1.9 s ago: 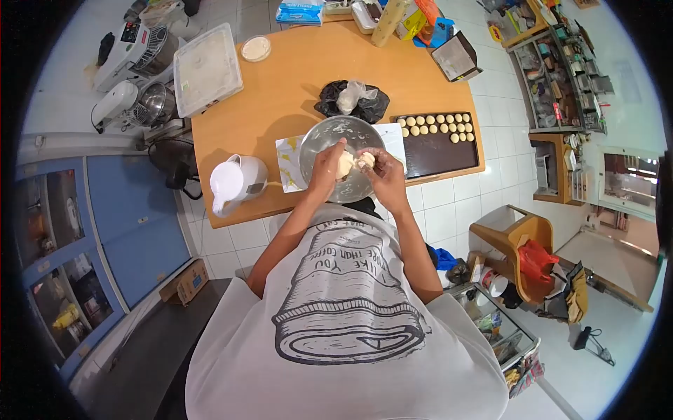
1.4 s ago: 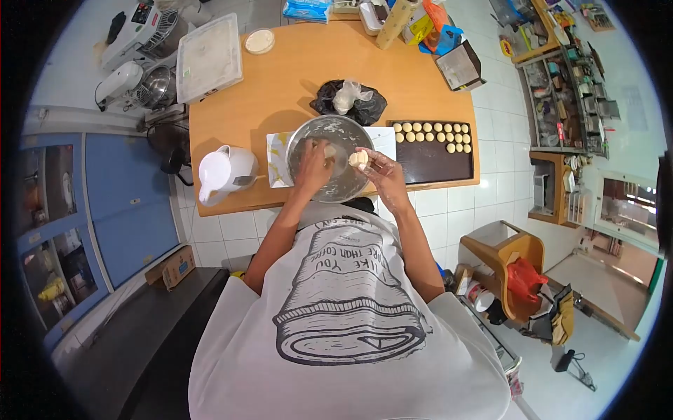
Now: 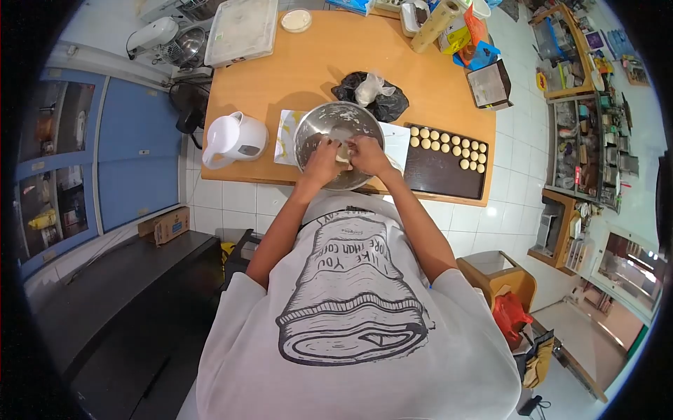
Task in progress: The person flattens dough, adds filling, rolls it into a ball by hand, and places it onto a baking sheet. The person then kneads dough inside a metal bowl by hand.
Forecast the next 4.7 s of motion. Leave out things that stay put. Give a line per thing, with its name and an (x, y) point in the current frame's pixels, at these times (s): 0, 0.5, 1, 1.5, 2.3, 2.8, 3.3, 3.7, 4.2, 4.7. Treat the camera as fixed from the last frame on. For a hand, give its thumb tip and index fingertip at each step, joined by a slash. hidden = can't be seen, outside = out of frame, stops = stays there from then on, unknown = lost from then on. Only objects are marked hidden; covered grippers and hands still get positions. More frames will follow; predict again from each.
small piece of pale dough: (345, 153) (340, 153) (341, 152) (343, 149) (331, 151) (329, 148) (333, 146) (342, 149) stops
left hand: (347, 168)/(339, 142) (337, 160)/(337, 150) (339, 157)/(340, 148) (342, 154)/(340, 147) (305, 109)/(359, 106) (303, 102)/(361, 98) (312, 100)/(358, 90) (319, 102)/(373, 96) (321, 104)/(377, 98) (317, 98)/(377, 96)
right hand: (352, 153)/(347, 141) (348, 150)/(348, 146) (348, 149)/(343, 143) (353, 145)/(352, 139) (347, 152)/(342, 140) (342, 167)/(333, 148) (342, 174)/(339, 153) (360, 158)/(357, 138) (342, 175)/(339, 156) (349, 158)/(347, 140)

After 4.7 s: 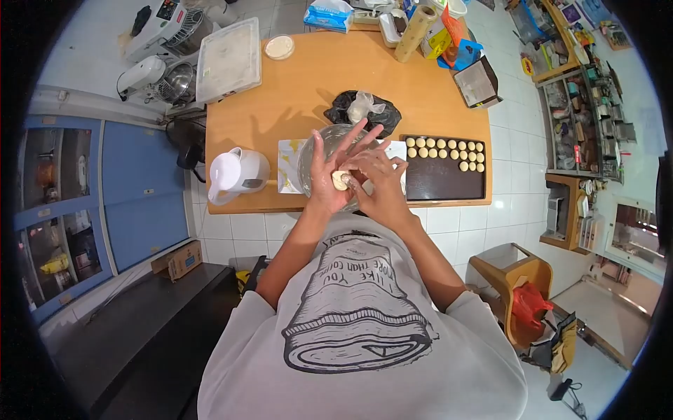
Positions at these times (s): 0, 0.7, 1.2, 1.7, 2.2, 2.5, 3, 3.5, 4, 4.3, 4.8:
small piece of pale dough: (341, 180) (297, 170) (265, 174) (217, 173) (218, 182) (226, 174) (267, 170) (293, 163) (313, 169) (311, 172) (316, 176)
left hand: (310, 132)/(368, 120) (256, 135)/(317, 108) (213, 159)/(289, 115) (177, 144)/(229, 112) (184, 140)/(246, 120) (192, 136)/(250, 111) (241, 116)/(308, 110) (259, 118)/(315, 106) (281, 120)/(340, 111) (268, 131)/(330, 105) (274, 134)/(330, 116)
right hand: (350, 184)/(345, 167) (308, 184)/(302, 163) (276, 181)/(285, 157) (231, 197)/(221, 175) (237, 190)/(229, 174) (239, 195)/(232, 178) (287, 174)/(275, 155) (304, 185)/(297, 166) (324, 199)/(315, 173) (339, 190)/(326, 165) (337, 198)/(322, 180)

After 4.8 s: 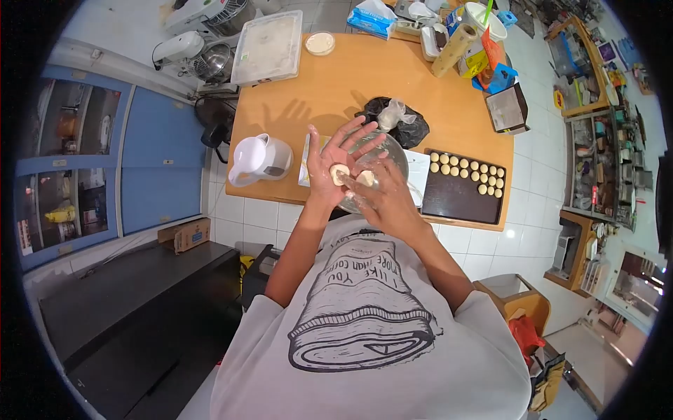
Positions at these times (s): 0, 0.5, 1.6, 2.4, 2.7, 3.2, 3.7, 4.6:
small piece of pale dough: (340, 173) (341, 178) (328, 182) (327, 187) (322, 186) (328, 180) (327, 185) (337, 185)
left hand: (306, 126)/(362, 118) (301, 134)/(364, 115) (291, 148)/(346, 118) (292, 159)/(345, 126) (270, 162)/(329, 114) (298, 144)/(339, 116) (296, 143)/(355, 124) (297, 150)/(344, 135)
right hand: (357, 199)/(345, 178) (362, 193)/(348, 172) (346, 214)/(335, 191) (342, 216)/(333, 197) (349, 200)/(338, 168) (344, 215)/(334, 183) (347, 206)/(334, 185) (350, 198)/(340, 184)

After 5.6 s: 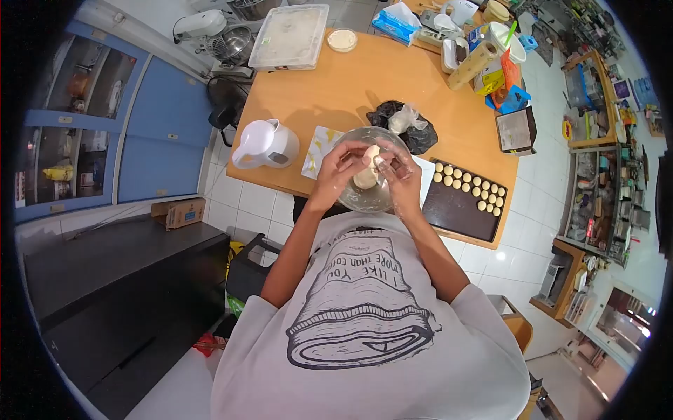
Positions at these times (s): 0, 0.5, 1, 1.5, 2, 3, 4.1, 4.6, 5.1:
small piece of pale dough: (371, 155) (371, 168) (366, 161) (364, 166) (364, 168) (357, 166) (359, 163) (364, 164) (365, 169)
left hand: (366, 158)/(368, 146) (363, 176)/(365, 165) (364, 170)/(362, 160) (357, 175)/(357, 161) (359, 176)/(361, 162) (357, 178)/(355, 158) (355, 170)/(358, 159) (359, 168)/(365, 154) (361, 175)/(365, 164)
right hand: (375, 164)/(378, 144) (377, 169)/(375, 158) (372, 172)/(372, 154) (370, 173)/(369, 160) (372, 174)/(371, 164) (366, 176)/(363, 157) (370, 175)/(369, 156) stops

